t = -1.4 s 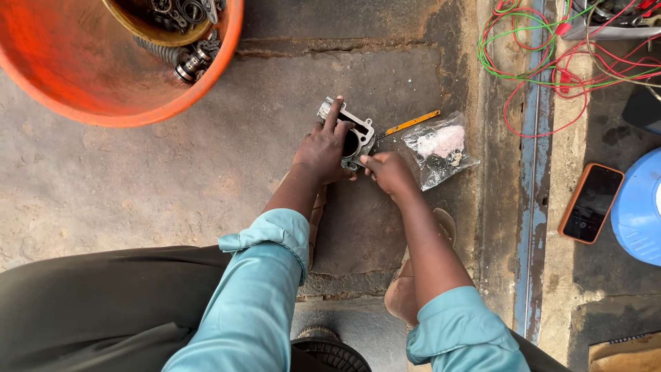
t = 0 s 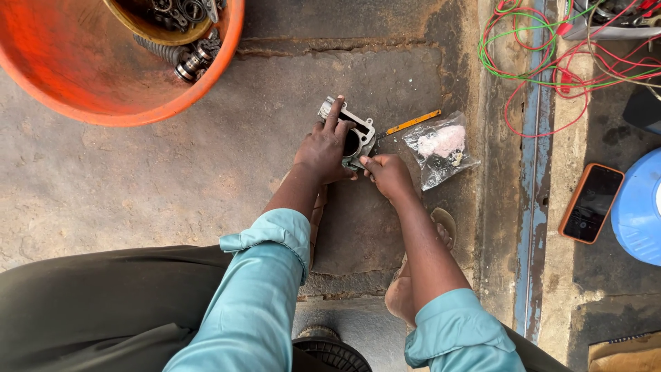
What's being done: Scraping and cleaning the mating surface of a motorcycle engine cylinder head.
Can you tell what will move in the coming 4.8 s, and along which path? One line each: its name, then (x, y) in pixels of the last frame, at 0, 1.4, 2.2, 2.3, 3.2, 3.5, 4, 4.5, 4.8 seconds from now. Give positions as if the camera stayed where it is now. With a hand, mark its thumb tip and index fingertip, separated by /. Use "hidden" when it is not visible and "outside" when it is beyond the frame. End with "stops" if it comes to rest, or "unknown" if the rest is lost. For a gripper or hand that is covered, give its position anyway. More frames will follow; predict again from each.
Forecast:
yellow utility knife: hidden hidden (391, 179) (396, 175) (407, 167) (391, 178) (391, 181) (398, 168) (398, 176)
right hand: (361, 159)/(366, 177) (367, 157)/(371, 172) (360, 158)/(371, 176) (365, 157)/(375, 172) (394, 144)/(392, 158) (361, 159)/(370, 176) (360, 160)/(371, 177) (384, 153)/(382, 163) (381, 157)/(376, 161)

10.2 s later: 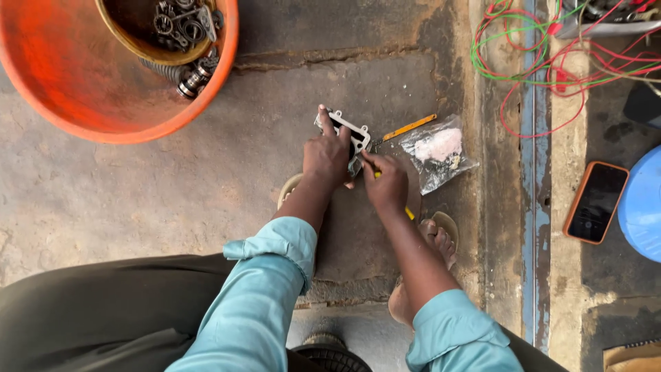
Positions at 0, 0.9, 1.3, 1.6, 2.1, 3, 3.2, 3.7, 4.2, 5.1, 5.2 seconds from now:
yellow utility knife: (386, 186) (389, 178) (383, 171) (382, 175) (387, 182) (383, 177) (381, 182) (374, 196) (380, 185) (389, 189) (391, 190)
left hand: (350, 187)/(339, 129) (350, 189)/(328, 110) (349, 188)/(329, 111) (350, 188)/(327, 112) (350, 190)/(329, 112) (351, 188)/(326, 114) (352, 187)/(327, 114) (354, 186)/(340, 113) (354, 187)/(342, 115) stops
right hand: (365, 162)/(365, 149) (366, 151)/(368, 142) (358, 142)/(361, 135) (358, 147)/(360, 138) (365, 157)/(366, 147) (364, 160)/(367, 151) (364, 163)/(365, 154) (361, 164)/(363, 158) (363, 164)/(366, 156) (364, 175)/(368, 171) (365, 178)/(367, 172)

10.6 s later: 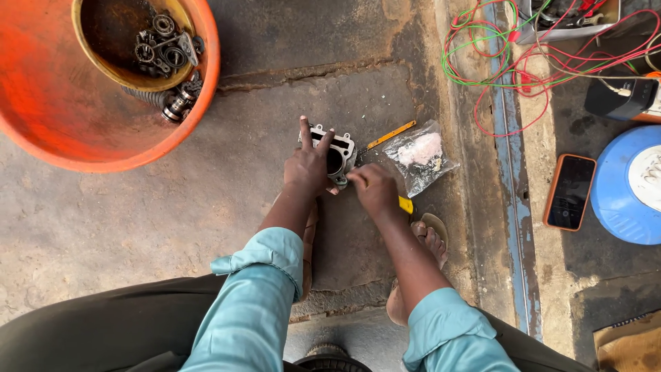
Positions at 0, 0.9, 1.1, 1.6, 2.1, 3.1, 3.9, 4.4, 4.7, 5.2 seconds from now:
silver engine cylinder block: (329, 158) (329, 159) (328, 160) (328, 161) (330, 161) (330, 162) (329, 159) (332, 158) (332, 160) (328, 178)
yellow utility knife: (380, 190) (384, 181) (381, 186) (376, 190) (378, 190) (379, 192) (372, 180) (376, 176) (378, 187) (381, 204)
left hand: (334, 198)/(330, 130) (333, 196)/(329, 134) (326, 185)/(329, 135) (326, 179)/(329, 136) (326, 178)/(328, 135) (325, 193)/(329, 136) (323, 198)/(331, 130) (336, 195)/(324, 130) (329, 195)/(325, 130) (328, 209)/(316, 147)
right hand: (348, 179)/(351, 175) (359, 161)/(364, 155) (350, 170)/(355, 162) (349, 173)/(352, 164) (352, 172)/(352, 169) (350, 172)/(351, 168) (349, 168)/(350, 165) (354, 167)/(353, 162) (352, 165)/(353, 163) (350, 182)/(350, 178)

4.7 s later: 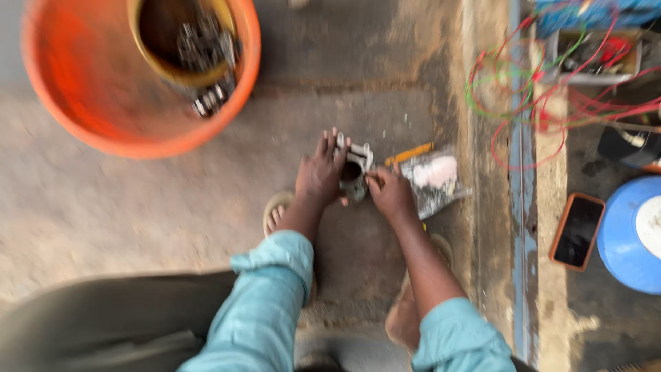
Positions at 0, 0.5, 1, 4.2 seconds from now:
silver engine cylinder block: (350, 168) (344, 186) (342, 188) (360, 177)
yellow utility knife: (392, 201) (392, 219) hidden hidden
left hand: (343, 203)/(348, 139) (340, 217)/(336, 154) (333, 198)/(334, 160) (350, 186)/(352, 141)
right hand: (369, 176)/(370, 175) (364, 193)/(364, 189) (359, 199)/(359, 193) (376, 177)/(378, 171)

